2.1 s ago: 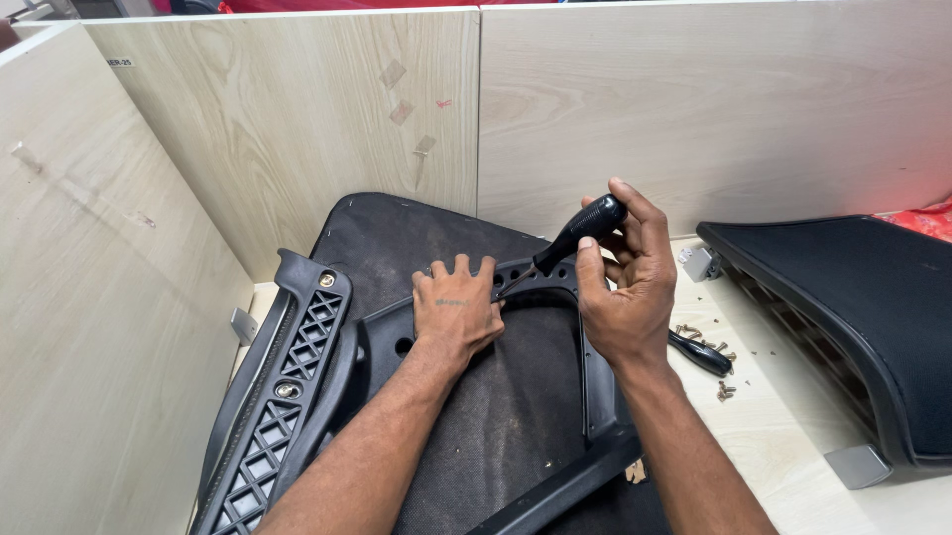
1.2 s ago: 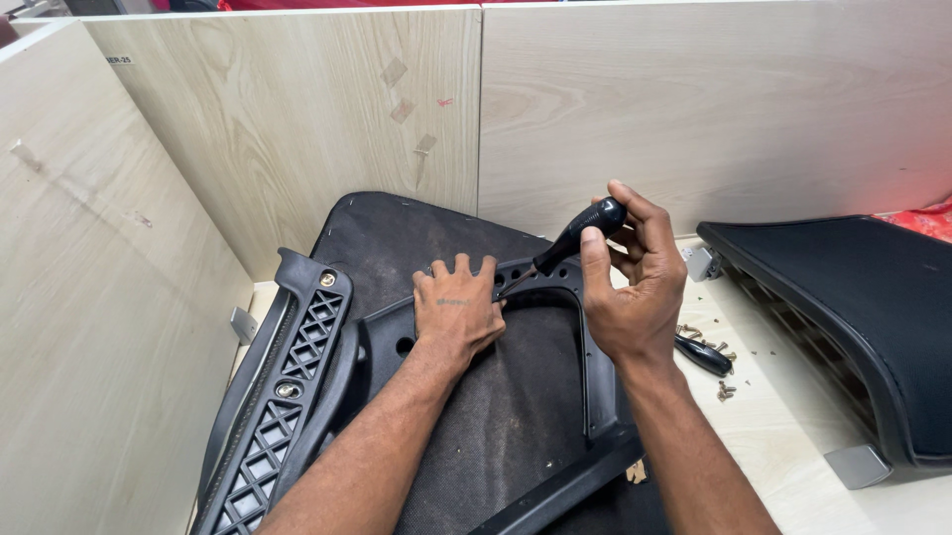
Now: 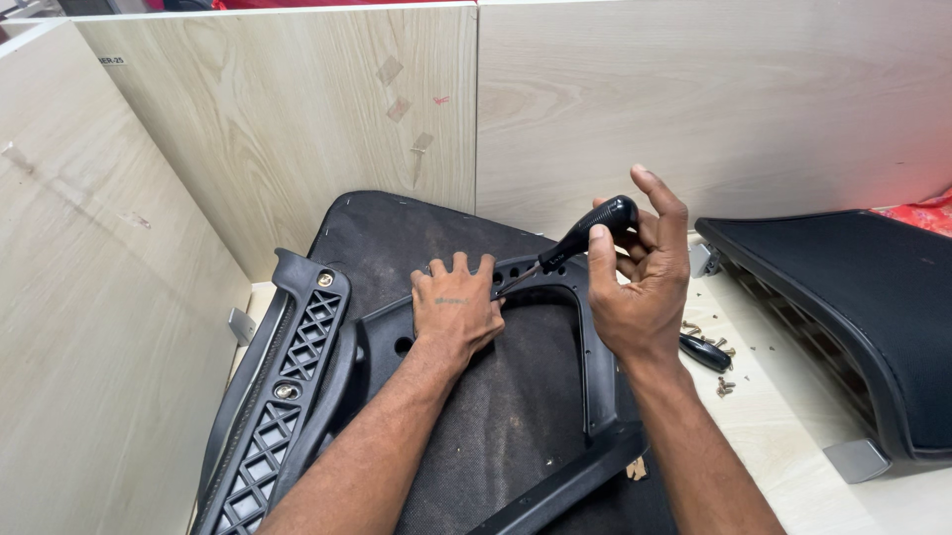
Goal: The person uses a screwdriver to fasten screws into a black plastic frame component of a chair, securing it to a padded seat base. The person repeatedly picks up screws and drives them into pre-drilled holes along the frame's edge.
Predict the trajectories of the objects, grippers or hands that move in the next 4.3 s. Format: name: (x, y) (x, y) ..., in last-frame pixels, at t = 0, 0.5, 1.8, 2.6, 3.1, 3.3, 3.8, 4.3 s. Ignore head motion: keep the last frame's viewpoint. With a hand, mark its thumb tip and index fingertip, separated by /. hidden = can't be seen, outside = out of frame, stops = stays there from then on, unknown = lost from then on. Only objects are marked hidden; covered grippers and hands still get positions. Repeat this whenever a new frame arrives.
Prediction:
right hand: (599, 237)/(632, 179) (587, 238)/(611, 176) (577, 237)/(607, 185) (584, 243)/(611, 187) (584, 243)/(612, 186) (572, 236)/(608, 197) (588, 233)/(613, 183) (596, 236)/(617, 178)

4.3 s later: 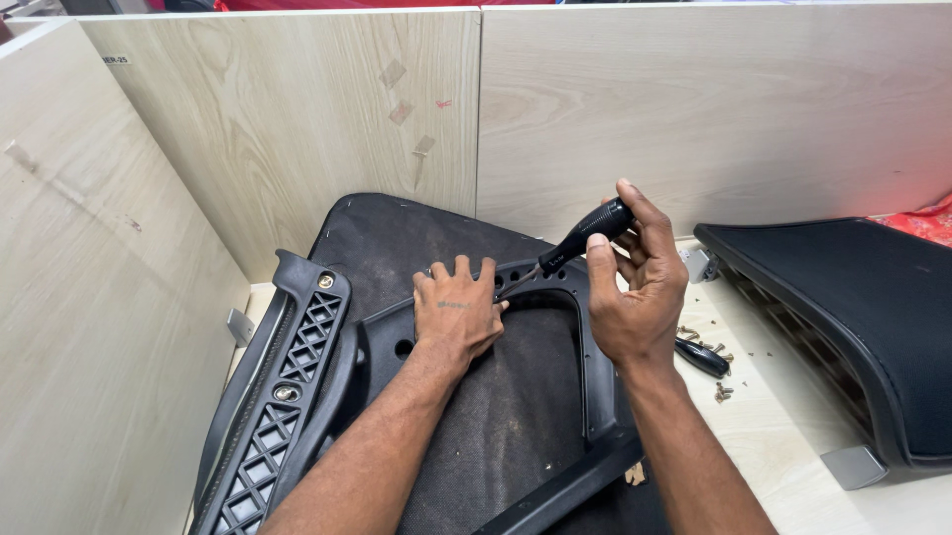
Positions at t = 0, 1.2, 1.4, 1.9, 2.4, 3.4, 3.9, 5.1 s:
black-handled screwdriver: (574, 242) (543, 254) (551, 247) (536, 254) (554, 249) (571, 255) (567, 259) (706, 323)
right hand: (598, 241)/(618, 185) (529, 252)/(562, 215) (552, 253)/(584, 197) (526, 256)/(557, 216) (546, 251)/(583, 202) (562, 249)/(588, 200) (558, 253)/(584, 217) (706, 313)/(740, 298)

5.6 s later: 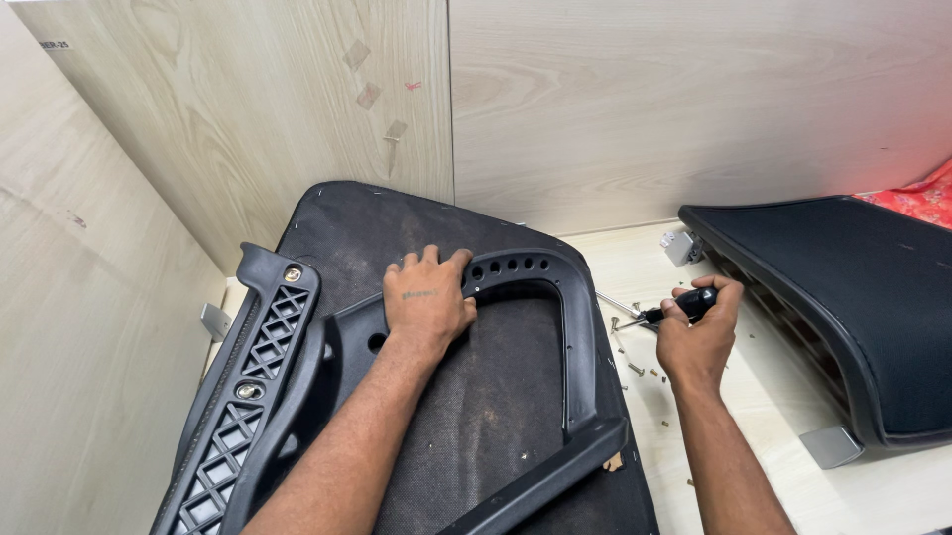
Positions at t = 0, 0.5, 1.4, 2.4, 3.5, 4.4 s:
black-handled screwdriver: (668, 311) (700, 276) (627, 236) (628, 226) (618, 206) (629, 242)
small metal screw: (614, 324) (616, 307) (511, 263) (518, 260) (507, 249) (562, 282)
left hand: (468, 304)/(464, 256) (460, 315)/(455, 264) (525, 285)/(511, 270) (521, 266)/(517, 262) (517, 258)/(509, 252) (501, 293)/(506, 246)
right hand: (666, 304)/(695, 284) (708, 258)/(752, 233) (658, 215)/(695, 189) (653, 196)/(704, 164) (633, 199)/(702, 133) (623, 239)/(663, 186)

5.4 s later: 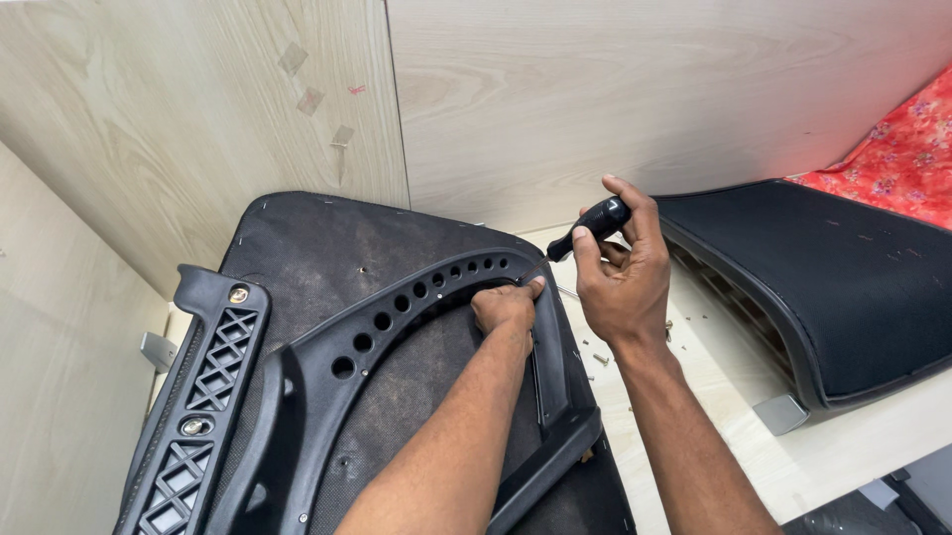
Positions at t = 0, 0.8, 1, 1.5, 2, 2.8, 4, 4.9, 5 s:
black-handled screwdriver: (579, 236) (581, 234) (584, 235) (574, 243) (570, 243) (554, 245) (556, 233) (547, 233) (544, 232)
black plastic chair frame with round holes: (437, 279) (436, 277) (437, 272) (423, 285) (424, 288) stops
left hand: (543, 280)/(528, 297) (565, 296)/(524, 288) (564, 295)/(527, 287) (553, 299)/(518, 292) (552, 302)/(516, 293) (553, 301)/(519, 295) (552, 303)/(515, 294) (516, 283)/(511, 288) (518, 284)/(512, 288)
right hand: (584, 233)/(606, 180) (581, 232)/(612, 177) (592, 237)/(626, 174) (582, 244)/(618, 190) (581, 234)/(609, 192) (543, 240)/(568, 200) (554, 233)/(605, 163) (552, 238)/(565, 176) (552, 241)/(564, 172)

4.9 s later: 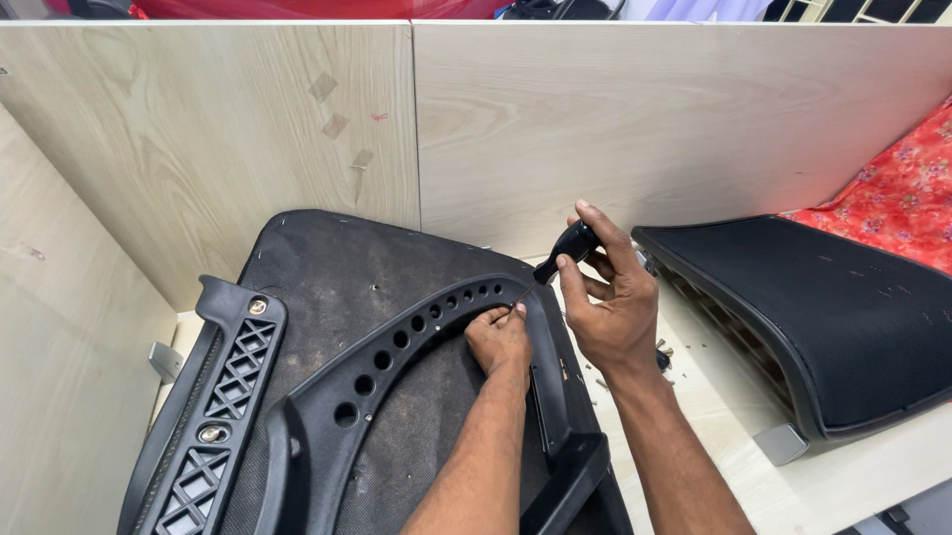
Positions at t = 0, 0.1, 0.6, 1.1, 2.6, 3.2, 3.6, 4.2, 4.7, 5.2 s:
black-handled screwdriver: (559, 259) (556, 258) (567, 263) (569, 259) (556, 263) (560, 270) (571, 265) (561, 267) (563, 269) (586, 271)
right hand: (563, 263)/(579, 205) (563, 266)/(578, 202) (561, 258)/(592, 224) (570, 262)/(593, 211) (559, 262)/(567, 224) (556, 250)/(579, 246) (575, 252)/(575, 217) (540, 253)/(558, 218) (548, 268)/(557, 223) (583, 245)/(599, 227)

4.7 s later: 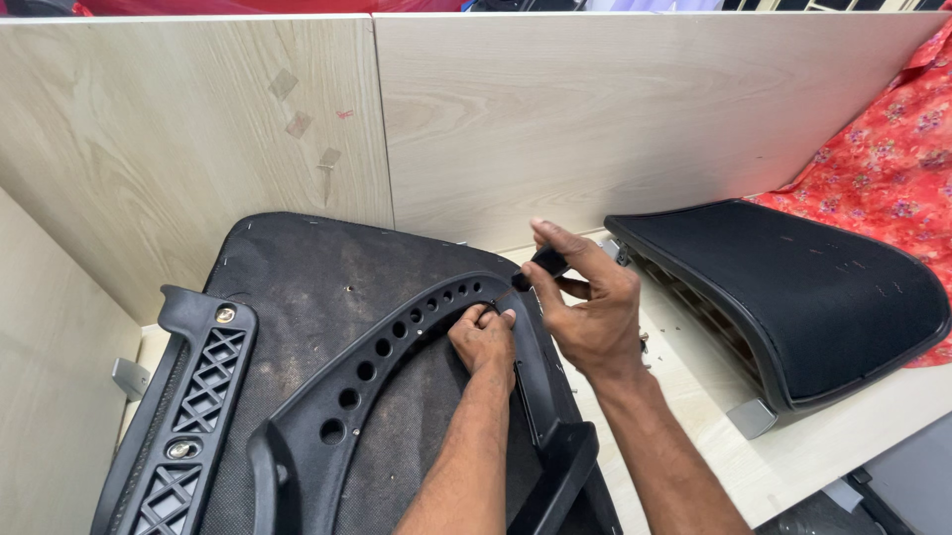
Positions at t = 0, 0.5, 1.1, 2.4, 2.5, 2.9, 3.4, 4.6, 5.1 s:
black-handled screwdriver: (537, 269) (559, 270) (539, 263) (536, 258) (538, 261) (539, 267) (544, 287) (543, 289) (553, 295)
black plastic chair frame with round holes: (415, 315) (414, 316) (414, 317) (414, 318) (414, 318) (412, 315) (414, 316) (413, 314) (433, 305)
left hand: (511, 318)/(504, 311) (507, 312)/(498, 305) (505, 313)/(497, 305) (494, 307)/(499, 306) (493, 307)/(500, 306) (492, 305)/(502, 307) (493, 303)/(496, 304) (489, 303)/(492, 303) (512, 314)/(501, 310)
right hand: (522, 269)/(529, 224) (556, 244)/(570, 225) (547, 257)/(557, 219) (554, 259)/(557, 211) (556, 262)/(562, 225) (541, 268)/(559, 246) (545, 293)/(549, 271) (542, 298)/(552, 278) (547, 307)/(554, 288)

